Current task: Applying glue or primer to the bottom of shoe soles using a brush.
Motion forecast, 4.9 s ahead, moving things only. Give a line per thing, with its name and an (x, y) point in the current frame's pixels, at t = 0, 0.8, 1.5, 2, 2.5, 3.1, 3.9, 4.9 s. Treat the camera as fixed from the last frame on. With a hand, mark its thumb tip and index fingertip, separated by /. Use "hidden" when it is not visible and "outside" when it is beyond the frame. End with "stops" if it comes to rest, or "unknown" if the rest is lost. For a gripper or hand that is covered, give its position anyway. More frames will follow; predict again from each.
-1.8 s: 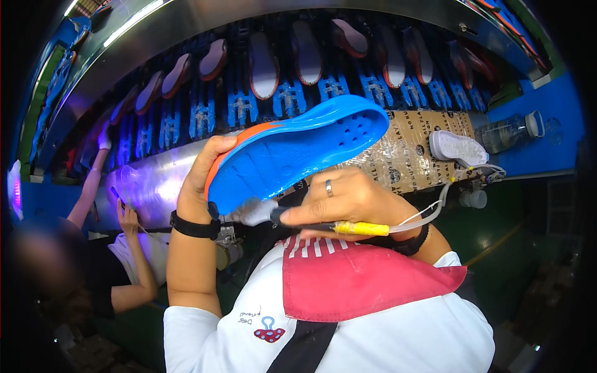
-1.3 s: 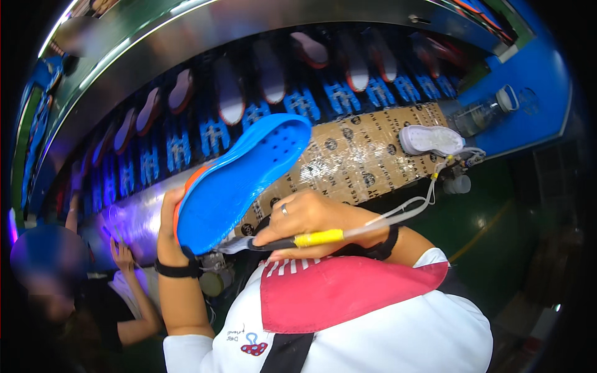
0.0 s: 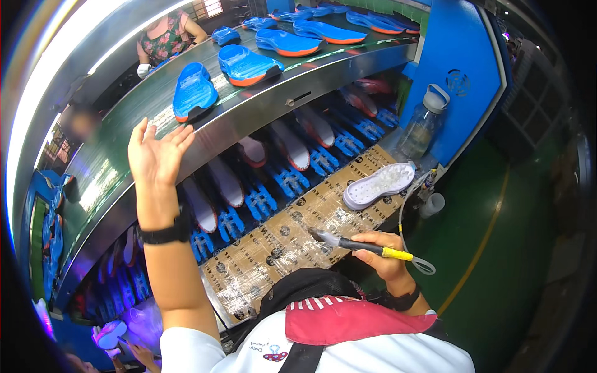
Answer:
glue brush with yellow-taped handle: (362, 246) (275, 269) (254, 283) (258, 268) (274, 255) (203, 284) (207, 307) (205, 316)
blue shoe sole with orange trim: hidden (54, 245) (54, 252) (80, 243) (88, 254) (203, 265) (188, 260) (143, 259)
left hand: (142, 119)/(155, 124) (70, 259)/(58, 256) (58, 248)/(53, 237) (73, 277)/(68, 273) (101, 289)/(107, 252) (196, 290)/(223, 269) (195, 289)/(215, 276) (145, 290)/(175, 267)
right hand: (354, 255)/(353, 240) (271, 278)/(266, 263) (246, 291)/(243, 275) (248, 277)/(244, 262) (265, 263)/(259, 248) (196, 283)/(189, 271) (199, 309)/(186, 298) (205, 328)/(195, 316)

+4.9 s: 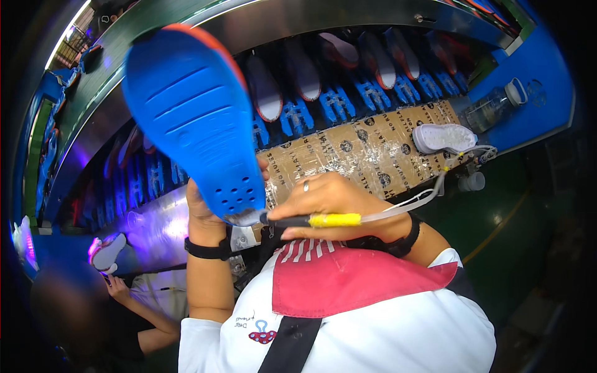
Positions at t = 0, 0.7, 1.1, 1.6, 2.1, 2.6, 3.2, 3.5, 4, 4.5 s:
glue brush with yellow-taped handle: (297, 221) (300, 228) (317, 223) (322, 203) (332, 190) (300, 197) (281, 183) (274, 214) (273, 245) (283, 238)
blue shoe sole with orange trim: (198, 126) (286, 175) (276, 189) (266, 182) (257, 199) (241, 166) (243, 130) (222, 130) (173, 144) (152, 146)
left hand: (186, 175)/(241, 146) (258, 172)/(269, 186) (250, 183)/(257, 197) (240, 188)/(256, 192) (224, 207)/(259, 196) (203, 197)/(246, 169) (211, 177)/(256, 138) (197, 187)/(244, 133) (157, 204)/(195, 135) (138, 217)/(179, 137)
right hand: (291, 241)/(277, 220) (299, 243)/(285, 229) (312, 238)/(297, 225) (318, 216)/(306, 200) (328, 202)/(321, 184) (279, 201)/(281, 184) (263, 190)/(262, 170) (257, 233)/(251, 211) (265, 262)/(248, 236) (269, 260)/(251, 234)

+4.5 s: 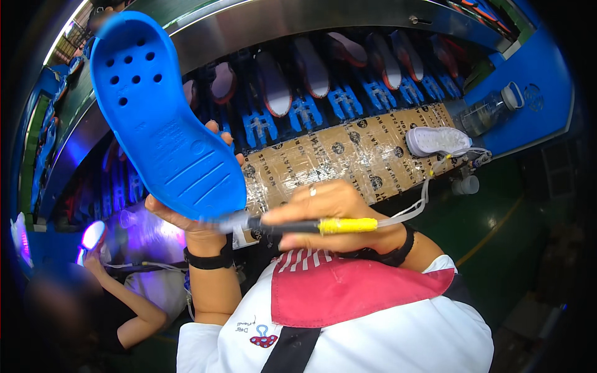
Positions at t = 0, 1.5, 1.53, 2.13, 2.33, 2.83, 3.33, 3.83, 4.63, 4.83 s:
glue brush with yellow-taped handle: (298, 226) (294, 251) (290, 246) (302, 237) (308, 198) (411, 180) (455, 183) (412, 170) (349, 180) (356, 182)
blue shoe sole with orange trim: (163, 126) (254, 181) (254, 180) (249, 169) (264, 169) (277, 115) outside stops
blue shoe sole with orange trim: hidden hidden hidden hidden hidden hidden hidden (44, 137) (66, 130) (74, 122)
left hand: (142, 203)/(189, 122) (210, 165)/(238, 162) (210, 166)/(237, 163) (206, 160)/(241, 156) (217, 171)/(252, 164) (205, 166)/(256, 118) outside (75, 91)/(56, 96) (55, 175)/(47, 178) (58, 172)/(73, 145)
right hand: (283, 249)/(266, 221) (286, 251)/(273, 240) (286, 250)/(273, 240) (295, 255)/(284, 237) (294, 212)/(287, 192) (399, 196)/(405, 169) (449, 189)/(450, 173) (408, 182)/(408, 163) (340, 193)/(339, 170) (346, 193)/(346, 170)

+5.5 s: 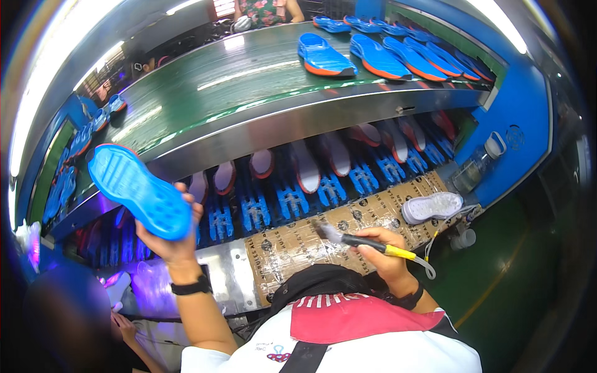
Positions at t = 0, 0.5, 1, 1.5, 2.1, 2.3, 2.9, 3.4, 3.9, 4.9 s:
glue brush with yellow-taped handle: (366, 243) (325, 256) (309, 269) (300, 278) (291, 287) (294, 296) (300, 292) (299, 287) (314, 280) (283, 260)
blue shoe sole with orange trim: (140, 191) (274, 234) (275, 236) (252, 226) (206, 224) (210, 211) (288, 239) (284, 258) (259, 250) (259, 241)
left hand: (137, 215)/(168, 182) (266, 262)/(297, 247) (273, 268)/(296, 255) (249, 262)/(277, 249) (211, 246)/(254, 226) (205, 241)/(255, 228) (262, 239)/(276, 248) (264, 253)/(269, 262) (241, 252)/(259, 256) (230, 261)/(259, 241)
right hand: (358, 249)/(355, 235) (316, 252)/(314, 241) (297, 271)/(297, 257) (291, 283)/(287, 269) (284, 303)/(275, 285) (286, 308)/(275, 291) (299, 304)/(288, 292) (299, 299)/(287, 287) (311, 292)/(301, 280) (274, 259)/(276, 249)

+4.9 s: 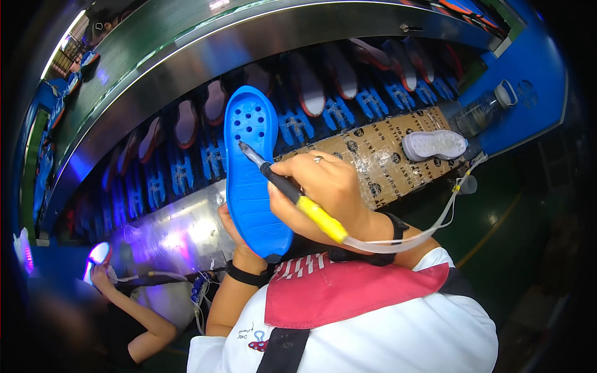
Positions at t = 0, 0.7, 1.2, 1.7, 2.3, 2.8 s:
glue brush with yellow-taped handle: (289, 190) (265, 242) (283, 230) (284, 252) (286, 249) (286, 262)
blue shoe sole with orange trim: (254, 173) (239, 155) (212, 160) (178, 150) (220, 145) (276, 175)
left hand: (220, 201)/(253, 173) (212, 197)/(249, 152) (192, 207)/(224, 148) (156, 217)/(183, 144) (165, 189)/(207, 145) (219, 170)/(255, 161)
right hand: (277, 190)/(279, 176) (260, 238)/(254, 224) (271, 249)/(263, 228) (276, 272)/(260, 246) (279, 268)/(265, 251) (282, 269)/(274, 256)

